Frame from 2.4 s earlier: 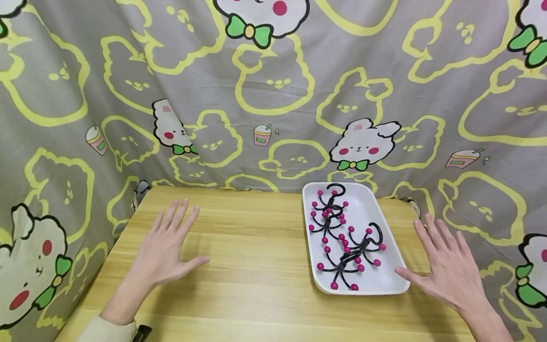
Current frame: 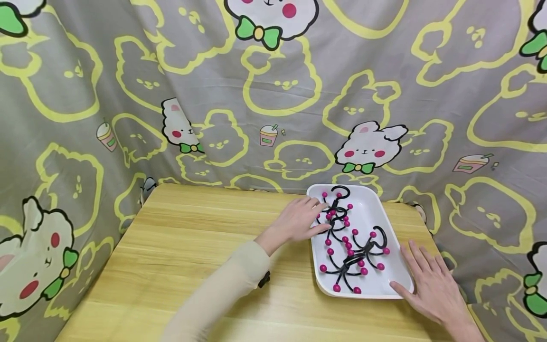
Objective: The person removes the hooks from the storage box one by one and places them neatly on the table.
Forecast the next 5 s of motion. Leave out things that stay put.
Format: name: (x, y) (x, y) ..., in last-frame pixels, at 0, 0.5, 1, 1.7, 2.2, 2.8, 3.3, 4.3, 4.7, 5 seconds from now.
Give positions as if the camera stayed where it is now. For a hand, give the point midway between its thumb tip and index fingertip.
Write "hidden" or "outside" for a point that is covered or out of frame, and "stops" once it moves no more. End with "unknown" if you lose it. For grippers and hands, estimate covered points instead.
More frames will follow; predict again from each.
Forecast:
black hook with pink ball tips: (331, 227) (331, 227) (331, 227) (330, 227) (331, 225) (334, 222) (334, 219) (300, 209) (280, 208) (267, 209)
left hand: (331, 216) (334, 213) (338, 213) (339, 211) (338, 210) (344, 205) (344, 201) (304, 188) (283, 188) (268, 191)

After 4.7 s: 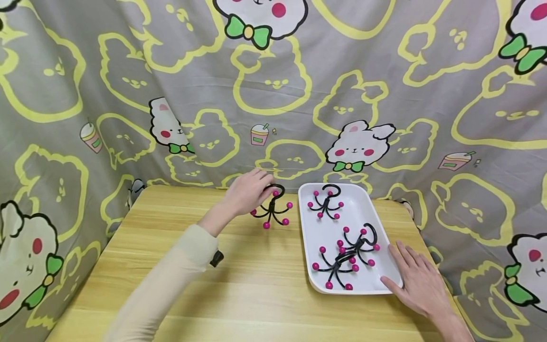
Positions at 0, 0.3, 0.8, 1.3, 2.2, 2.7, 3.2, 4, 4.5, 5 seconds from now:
black hook with pink ball tips: (272, 208) (259, 209) (240, 210) (225, 209) (213, 212) stops
left hand: (274, 188) (260, 191) (239, 191) (221, 191) (204, 195) (204, 196) (205, 194) (216, 188) (233, 185) (255, 187)

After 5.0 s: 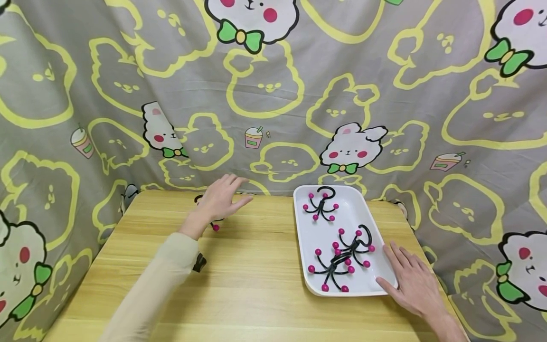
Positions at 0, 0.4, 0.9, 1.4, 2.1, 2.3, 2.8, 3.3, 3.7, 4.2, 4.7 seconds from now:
left hand: (250, 190) (266, 192) (289, 193) (306, 195) (323, 192) stops

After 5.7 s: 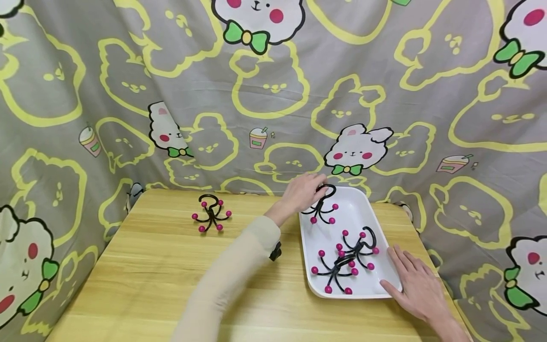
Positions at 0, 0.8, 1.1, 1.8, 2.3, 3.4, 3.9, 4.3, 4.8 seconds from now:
black hook with pink ball tips: (318, 206) (307, 207) (300, 209) (282, 211) (275, 215) (270, 221) stops
left hand: (328, 186) (315, 187) (308, 189) (287, 191) (278, 197) (271, 205) (270, 204) stops

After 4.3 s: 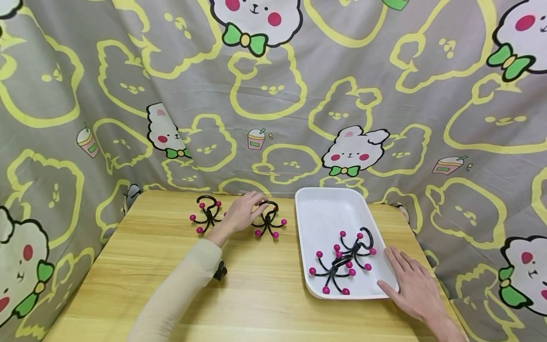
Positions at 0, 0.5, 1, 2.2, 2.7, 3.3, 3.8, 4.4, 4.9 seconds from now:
left hand: (268, 205) (267, 201) (267, 201) (304, 238) (324, 253) (342, 260) stops

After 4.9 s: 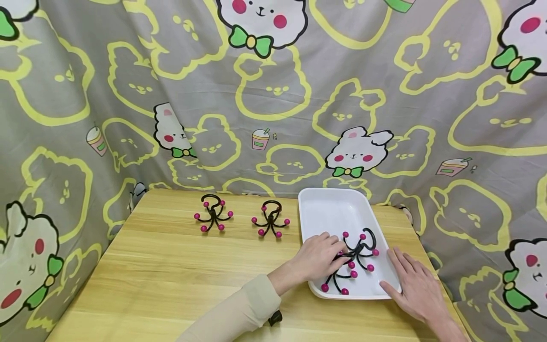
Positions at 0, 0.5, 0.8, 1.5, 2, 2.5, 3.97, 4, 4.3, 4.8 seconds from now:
black hook with pink ball tips: (333, 271) (334, 271) (334, 271) (336, 270) (336, 267) (332, 265) (296, 262) (295, 262) (287, 263) (265, 261)
left hand: (348, 259) (348, 262) (348, 261) (350, 256) (350, 251) (346, 247) (303, 245) (302, 245) (291, 245) (267, 244)

